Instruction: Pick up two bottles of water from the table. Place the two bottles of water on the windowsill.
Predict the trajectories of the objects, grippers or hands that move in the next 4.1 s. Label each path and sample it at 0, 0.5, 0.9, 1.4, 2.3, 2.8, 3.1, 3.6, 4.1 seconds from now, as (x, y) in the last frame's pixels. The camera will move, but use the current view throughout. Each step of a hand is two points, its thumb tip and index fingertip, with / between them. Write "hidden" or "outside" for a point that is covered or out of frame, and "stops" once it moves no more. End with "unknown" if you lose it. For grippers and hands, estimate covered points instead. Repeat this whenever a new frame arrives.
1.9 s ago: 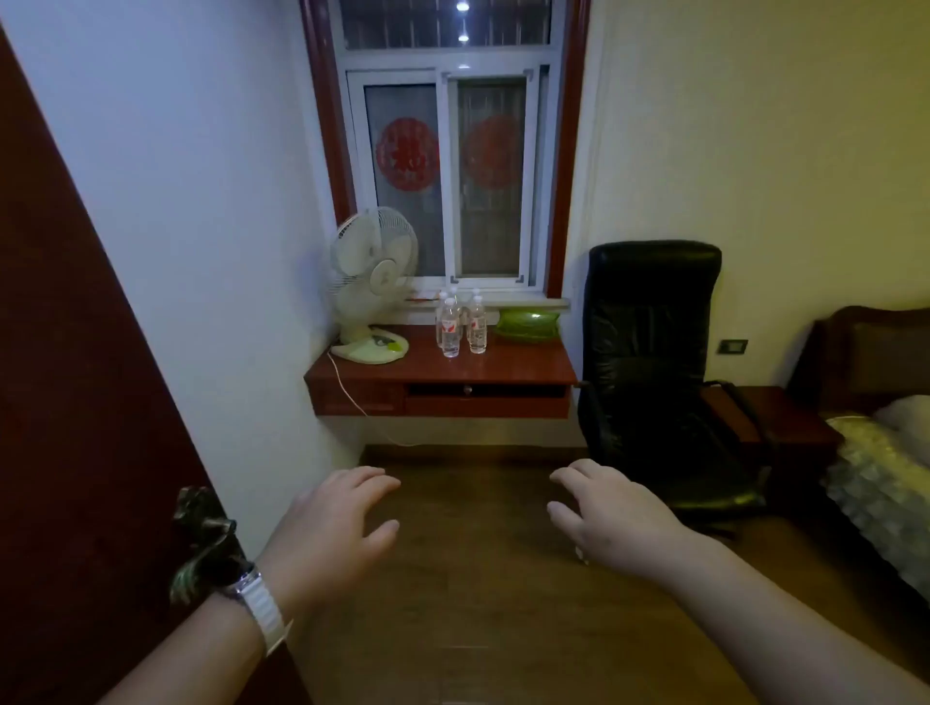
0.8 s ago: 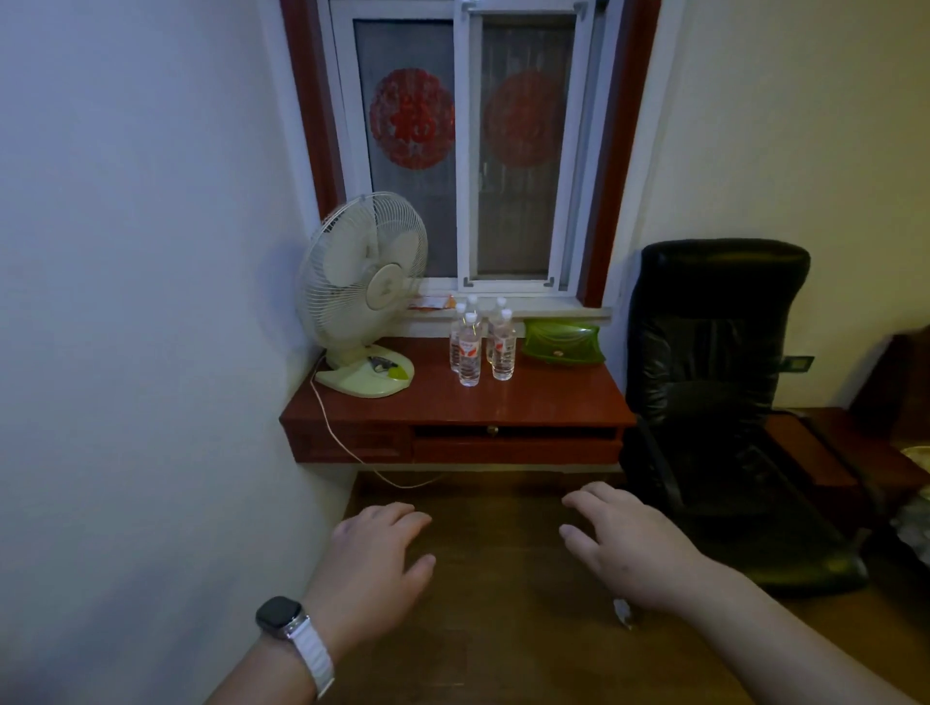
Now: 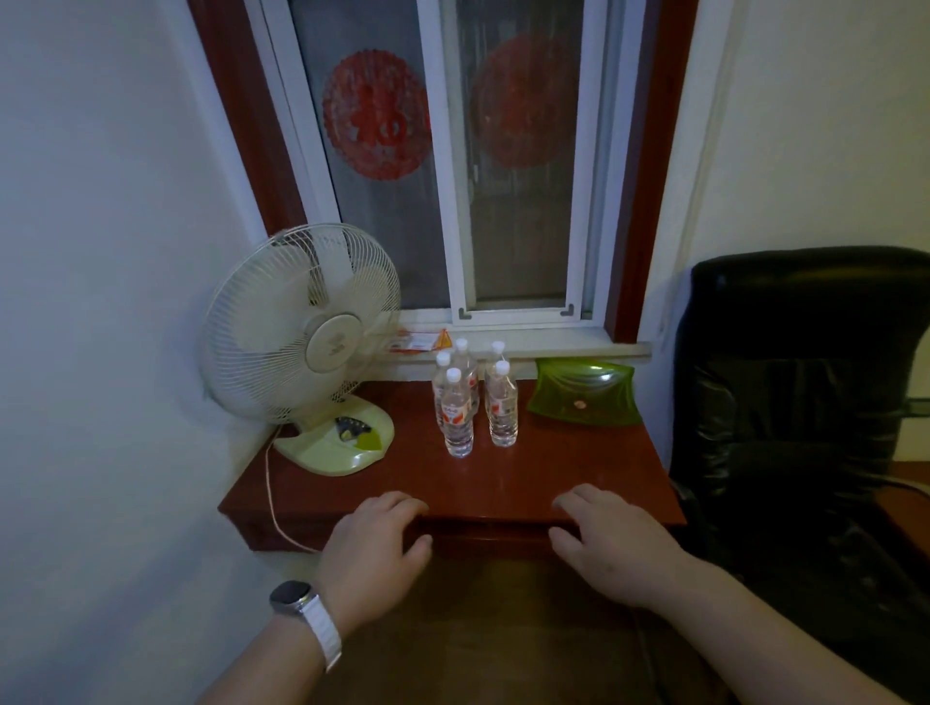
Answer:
clear water bottle with white cap: (458, 417) (458, 417) (458, 417) (457, 414) (454, 420) (463, 399) (492, 392) (569, 405) (793, 532)
clear water bottle with white cap: (503, 407) (503, 407) (503, 407) (504, 406) (510, 411) (520, 398) (540, 397) (632, 431) (926, 628)
left hand: (434, 529)/(435, 496) (432, 445)/(434, 431) (425, 408)/(426, 401) (460, 409)/(447, 404) (468, 413)/(452, 402) (470, 394)/(459, 378) (495, 388)/(492, 367) (574, 409)/(576, 380) (820, 548)/(825, 503)
right hand: (544, 519)/(542, 488) (501, 437)/(508, 425) (489, 393)/(505, 381) (486, 393)/(517, 390) (493, 400)/(512, 391) (501, 387)/(518, 375) (520, 382)/(537, 371) (610, 413)/(636, 399) (900, 599)/outside

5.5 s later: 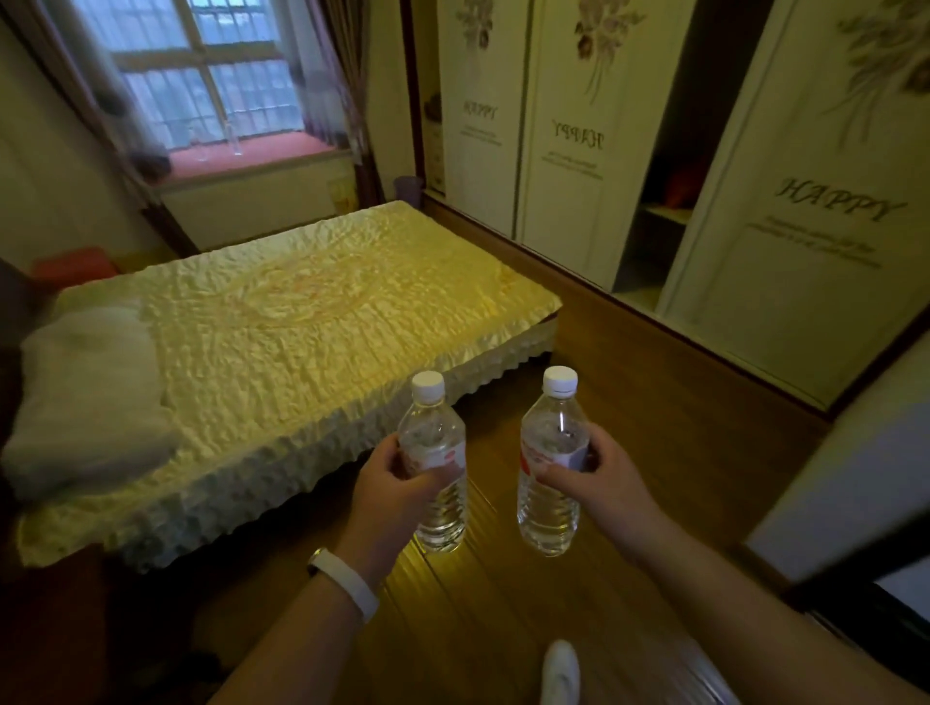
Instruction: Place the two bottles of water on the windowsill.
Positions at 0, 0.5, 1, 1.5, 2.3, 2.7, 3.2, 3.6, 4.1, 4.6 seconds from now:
clear water bottle with white cap: (433, 465) (529, 323) (577, 255) (575, 203) (613, 167) (618, 149) (593, 139) (578, 123) (556, 116) (531, 109)
clear water bottle with white cap: (552, 464) (609, 326) (649, 260) (629, 203) (657, 169) (663, 146) (631, 134) (612, 114) (581, 113) (552, 107)
left hand: (460, 468)/(437, 436) (548, 325)/(531, 305) (594, 254)/(579, 244) (586, 202)/(580, 193) (622, 168)/(615, 161) (628, 147)/(616, 144) (600, 137)/(592, 135) (584, 121)/(576, 117) (562, 115)/(553, 112) (535, 107)/(525, 105)
right hand: (537, 472)/(550, 426) (599, 327)/(608, 306) (640, 256)/(648, 242) (621, 200)/(634, 190) (650, 164)/(661, 160) (657, 140)/(665, 136) (626, 132)/(630, 128) (608, 114)/(611, 108) (578, 111)/(576, 109) (550, 104)/(546, 104)

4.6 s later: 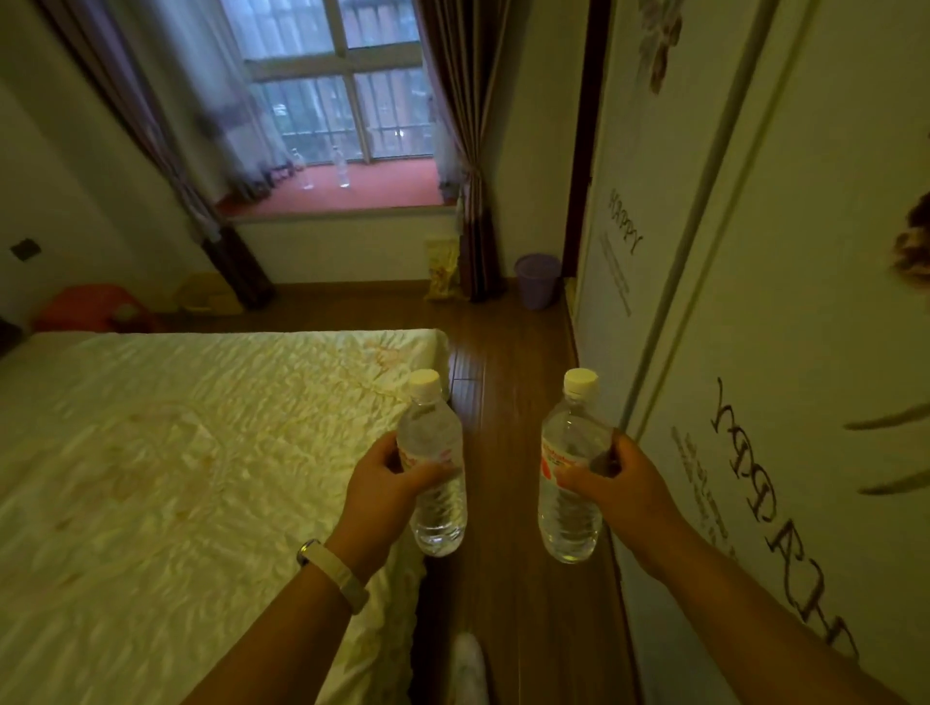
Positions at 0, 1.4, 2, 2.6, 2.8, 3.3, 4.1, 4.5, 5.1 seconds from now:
clear water bottle with white cap: (432, 467) (447, 215) (442, 186) (409, 156) (401, 152) (382, 138) (322, 145) (272, 139) (231, 148)
clear water bottle with white cap: (573, 470) (506, 209) (488, 176) (448, 146) (438, 142) (414, 129) (347, 138) (300, 127) (253, 136)
left hand: (453, 467)/(436, 432) (458, 215)/(447, 205) (450, 185)/(440, 178) (415, 153)/(407, 150) (407, 149)/(398, 146) (390, 135)/(375, 135) (327, 142)/(316, 143) (279, 135)/(266, 137) (236, 146)/(223, 145)
right hand: (551, 469)/(575, 432) (495, 205)/(506, 197) (481, 178)/(486, 166) (441, 146)/(445, 139) (432, 142)/(434, 135) (410, 128)/(407, 123) (346, 137)/(338, 136) (297, 126)/(292, 125) (251, 136)/(244, 135)

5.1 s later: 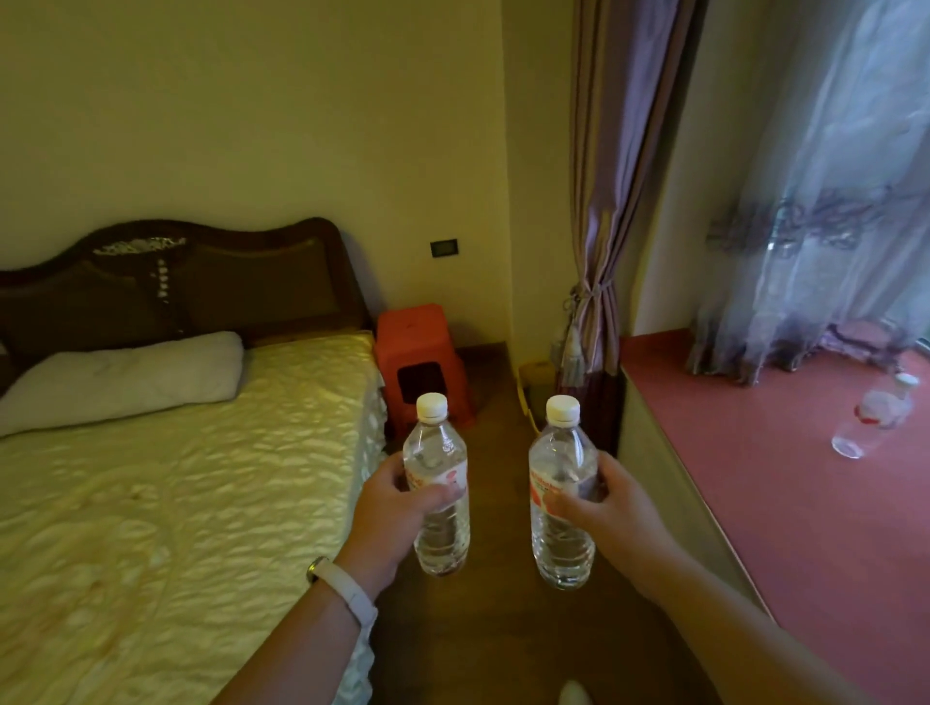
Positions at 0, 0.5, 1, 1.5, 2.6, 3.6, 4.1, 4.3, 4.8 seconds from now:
clear water bottle with white cap: (437, 487) (559, 364) (650, 315) (713, 301) (811, 383) (821, 416) (828, 421) stops
clear water bottle with white cap: (562, 494) (657, 381) (731, 345) (779, 330) (890, 440) (873, 468) stops
left hand: (459, 491)/(443, 457) (582, 365)/(569, 338) (669, 317)/(665, 300) (722, 301)/(727, 291) (816, 389)/(826, 373) (819, 427)/(835, 412) (830, 431)/(841, 415) (829, 432)/(840, 413) (807, 400)/(815, 391)
right hand: (544, 498)/(557, 459) (643, 375)/(655, 354) (716, 335)/(736, 325) (761, 317)/(792, 313) (868, 425)/(907, 425) (854, 457)/(887, 461) (856, 451)/(893, 463) (858, 451)/(895, 463) (872, 463)/(923, 484)

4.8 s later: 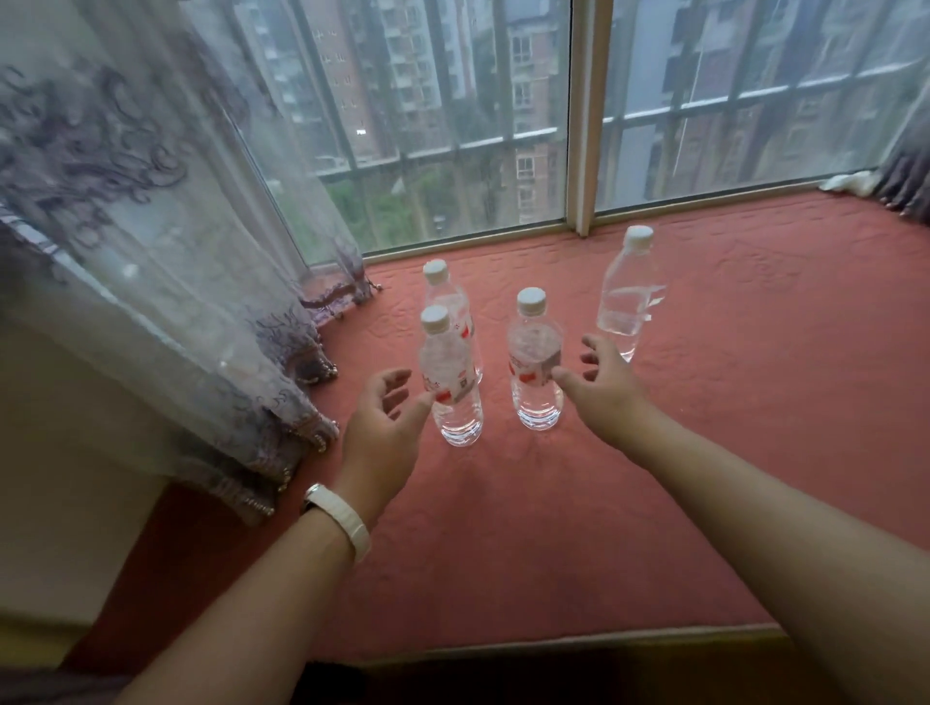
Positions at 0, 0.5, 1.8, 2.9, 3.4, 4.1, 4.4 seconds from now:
left hand: (430, 391)/(414, 370) (313, 397)/(343, 361) unknown
right hand: (552, 369)/(581, 336) (632, 316)/(619, 283) unknown

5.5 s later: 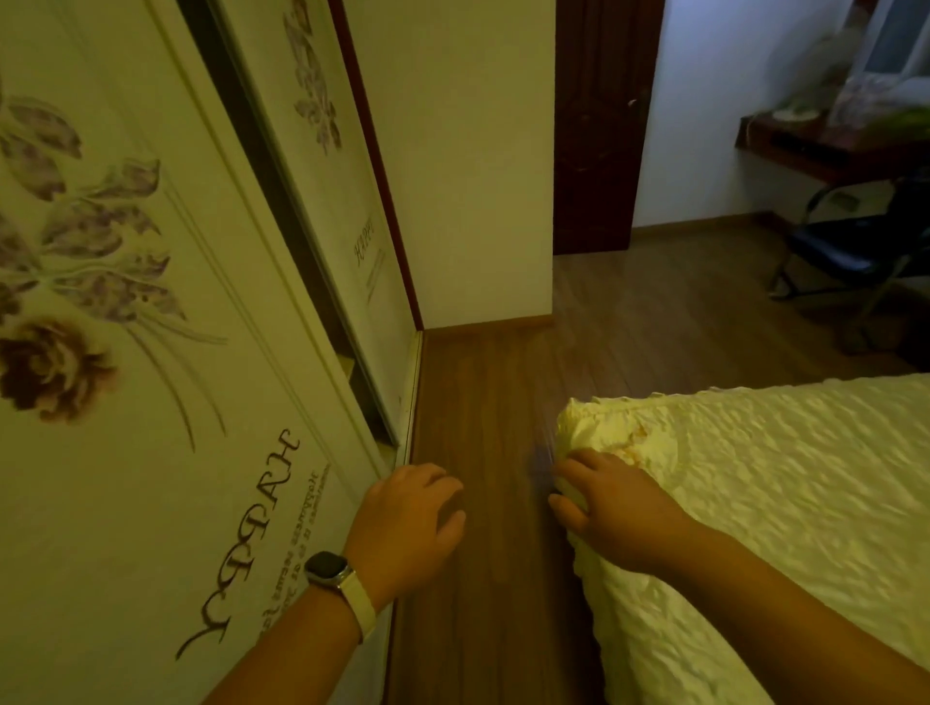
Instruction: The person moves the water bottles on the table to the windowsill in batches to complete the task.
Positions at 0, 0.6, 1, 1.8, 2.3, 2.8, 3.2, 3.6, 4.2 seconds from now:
left hand: (465, 505)/(466, 476) (439, 346)/(445, 342) (449, 281)/(456, 278) (494, 204)/(497, 203) (514, 182)/(517, 190) (546, 163)/(550, 165) (587, 149)/(593, 149) (632, 133)/(634, 133) (661, 117)/(665, 121)
right hand: (548, 495)/(549, 468) (488, 357)/(494, 352) (483, 284)/(488, 276) (520, 204)/(523, 201) (541, 182)/(547, 181) (565, 160)/(573, 160) (605, 152)/(612, 152) (653, 127)/(660, 126) (678, 117)/(685, 117)

